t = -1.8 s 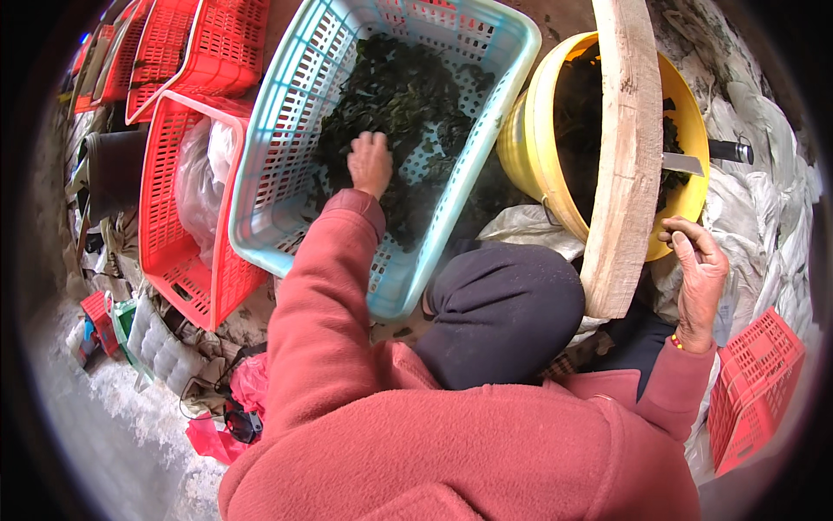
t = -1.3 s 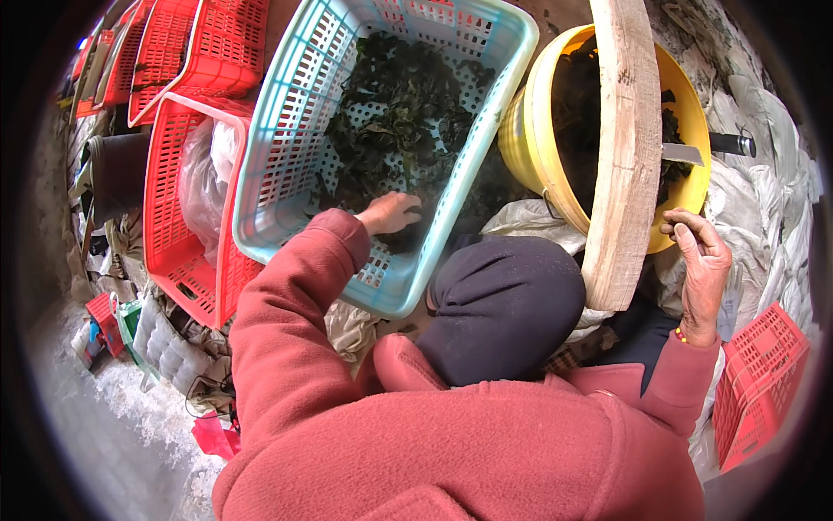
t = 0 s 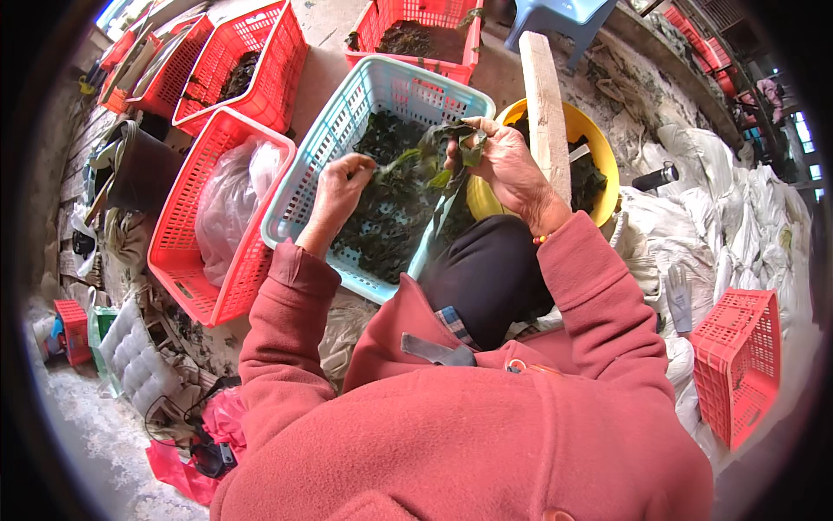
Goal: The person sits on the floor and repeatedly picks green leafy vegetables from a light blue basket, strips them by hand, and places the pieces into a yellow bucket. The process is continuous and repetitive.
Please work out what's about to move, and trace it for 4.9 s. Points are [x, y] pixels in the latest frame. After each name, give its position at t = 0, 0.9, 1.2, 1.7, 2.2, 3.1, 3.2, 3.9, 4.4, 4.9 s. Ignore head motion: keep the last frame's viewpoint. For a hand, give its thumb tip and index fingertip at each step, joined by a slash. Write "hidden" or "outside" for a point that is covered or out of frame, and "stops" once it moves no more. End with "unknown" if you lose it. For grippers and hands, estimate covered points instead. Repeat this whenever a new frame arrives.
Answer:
long dark green seaweed strip: [419, 152] [430, 161] [429, 166] [420, 205] [413, 131] [570, 148] [583, 153] [568, 162] [572, 170] [512, 124]
left hand: [370, 169]/[374, 164] [371, 170]/[378, 174] [361, 169]/[366, 179] [356, 184]/[360, 188] [390, 158]/[388, 137] [556, 177]/[551, 180] [561, 177]/[556, 171] [534, 149]/[534, 148] [545, 167]/[535, 160] [507, 122]/[497, 127]
right hand: [467, 131]/[455, 127] [507, 138]/[496, 131] [498, 145]/[497, 153] [514, 19]/[506, 11] [445, 133]/[437, 135] [581, 143]/[569, 138] [601, 144]/[593, 140] [603, 181]/[597, 181] [607, 174]/[600, 174] [589, 157]/[585, 158]

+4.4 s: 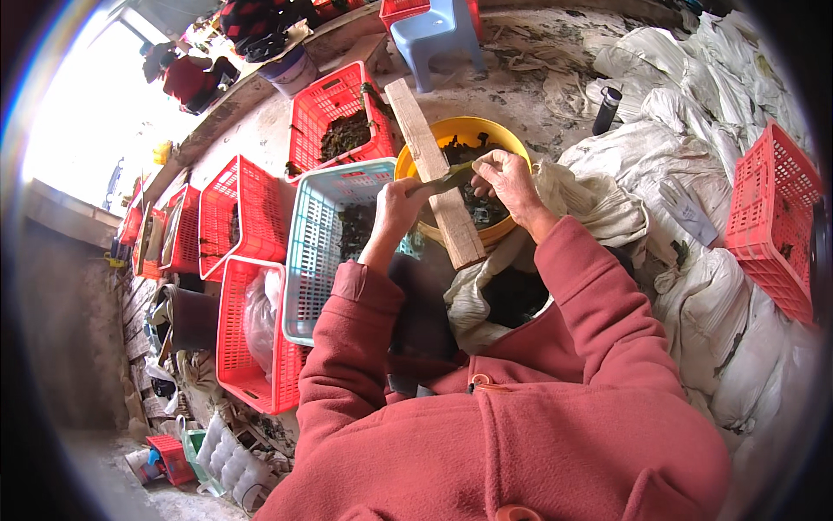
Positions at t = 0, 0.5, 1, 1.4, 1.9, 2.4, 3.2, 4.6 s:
long dark green seaweed strip: [450, 180] [408, 171] [416, 159] [426, 172] [439, 180] [456, 185] [456, 186] [445, 196]
left hand: [430, 192]/[424, 191] [402, 172]/[400, 180] [409, 168]/[411, 172] [428, 177]/[425, 170] [416, 191]/[419, 183] [444, 191]/[442, 182] [454, 195]/[448, 183] [426, 188]/[434, 189]
right hand: [475, 161]/[473, 165] [489, 149]/[489, 152] [390, 76]/[391, 55] [426, 174]/[423, 174] [471, 175]/[460, 172] [470, 160]/[466, 166] [457, 181]/[463, 181] [455, 202]/[448, 194]

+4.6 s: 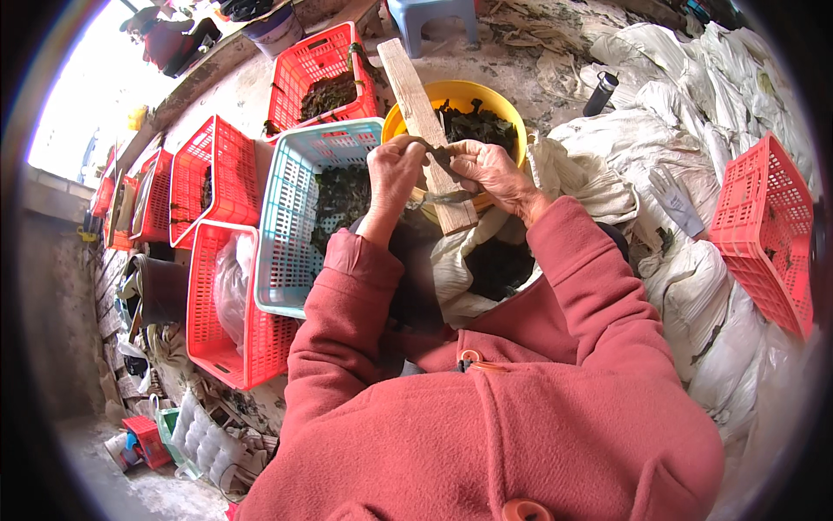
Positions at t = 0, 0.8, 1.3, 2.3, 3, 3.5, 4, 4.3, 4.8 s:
long dark green seaweed strip: [439, 156] [464, 139] [451, 126] [393, 120] [459, 140] [432, 155] [456, 165] stops
left hand: [419, 147]/[427, 149] [449, 156]/[452, 163] [429, 137]/[432, 140] [389, 139]/[396, 129] [431, 153]/[438, 149] [398, 128]/[404, 127] [454, 175]/[456, 159] [441, 165]/[441, 152] [444, 169]/[449, 158]
right hand: [450, 163]/[442, 155] [473, 125]/[469, 125] [477, 111]/[478, 109] [512, 95]/[515, 87] [483, 131]/[481, 130] [464, 166]/[458, 162] [459, 141]/[457, 140] [451, 153]/[450, 154] [461, 169]/[457, 171]

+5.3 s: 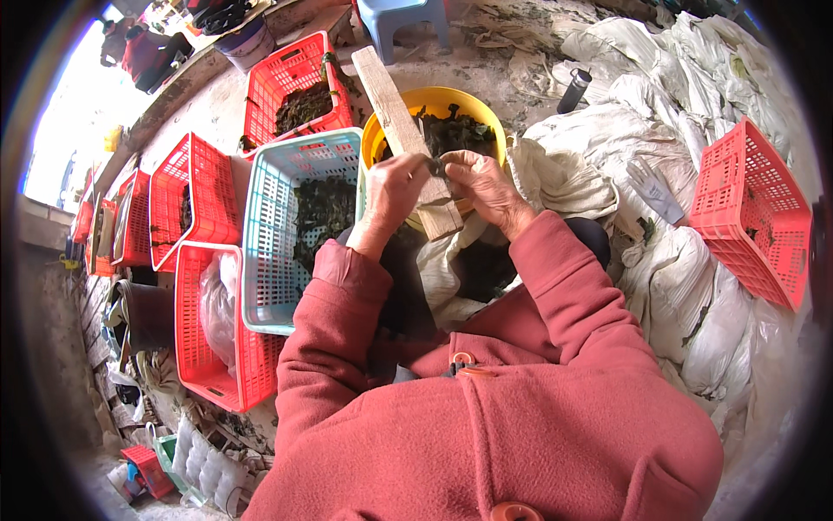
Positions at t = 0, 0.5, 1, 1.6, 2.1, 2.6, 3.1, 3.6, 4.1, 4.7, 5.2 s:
long dark green seaweed strip: [436, 167] [457, 150] [440, 125] [481, 117] [480, 124] hidden hidden hidden hidden hidden hidden
left hand: [421, 166]/[421, 160] [449, 173]/[452, 168] [409, 137]/[406, 139] [353, 183]/[356, 186] [321, 232]/[315, 216] [357, 274]/[357, 266] [354, 266]/[335, 252] [367, 267]/[362, 262] [325, 238]/[316, 230] [354, 258]/[345, 252] [329, 215]/[332, 215]
right hand: [448, 169]/[441, 162] [453, 153]/[455, 147] [447, 122]/[452, 116] [471, 131]/[474, 121] [481, 147]/[484, 132] [498, 168]/[495, 168] [497, 171]/[494, 171] [497, 171]/[494, 171] [496, 173]/[493, 173] [495, 173]/[492, 172] [444, 172]/[435, 161]

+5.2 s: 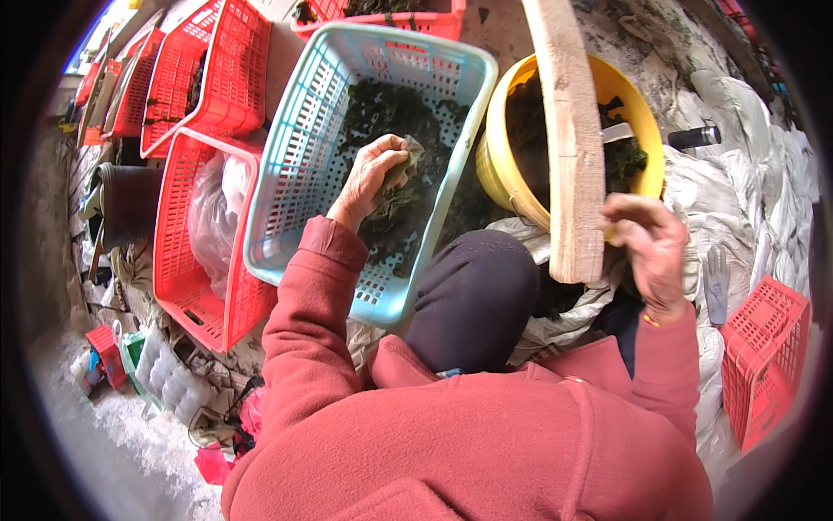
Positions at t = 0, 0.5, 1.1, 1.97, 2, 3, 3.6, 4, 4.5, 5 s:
short olive green seaweed strip: [407, 159] [523, 182] [604, 198] hidden hidden hidden hidden hidden hidden hidden
broad translucent green seaweed piece: hidden hidden hidden hidden hidden hidden hidden [396, 141] [367, 164] [425, 140]
left hand: [404, 155]/[409, 155] [495, 181]/[500, 164] [545, 173]/[531, 199] [404, 200]/[398, 167] [403, 212]/[401, 181] [386, 223]/[391, 210] [413, 177]/[412, 163] [378, 147]/[388, 149] [353, 139]/[360, 135] [385, 87]/[414, 93]
right hand: [622, 224]/[616, 198] [567, 178]/[550, 174] [663, 212]/[653, 212] [657, 213]/[656, 195] [660, 220]/[658, 203] [652, 231]/[646, 220] [648, 235]/[643, 224] [646, 234]/[641, 223] [647, 243]/[642, 234] [571, 208]/[567, 164]

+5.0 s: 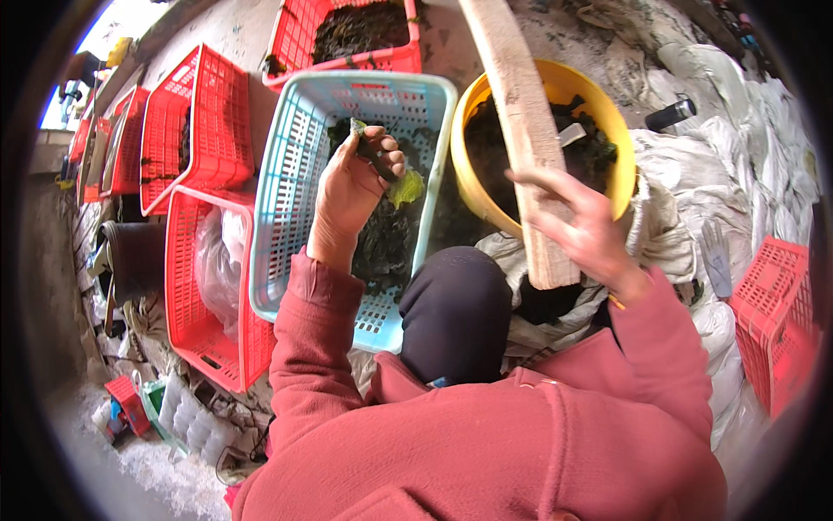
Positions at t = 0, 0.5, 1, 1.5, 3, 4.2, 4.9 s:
broad translucent green seaweed piece: [394, 176] [482, 206] [513, 224] hidden hidden hidden hidden
clump of dark green seaweed: hidden hidden hidden [381, 219] [381, 219] [320, 132] [349, 171]
left hand: [350, 133]/[377, 135] [371, 111]/[382, 125] [495, 231]/[498, 222] [366, 217]/[362, 208] [342, 188]/[341, 187] [310, 106]/[318, 99] [343, 139]/[338, 135]
right hand: [536, 217]/[524, 176] [496, 202]/[483, 206] [511, 230]/[499, 199] outside [653, 190]/[649, 176] [603, 241]/[597, 231] [604, 245]/[598, 236]

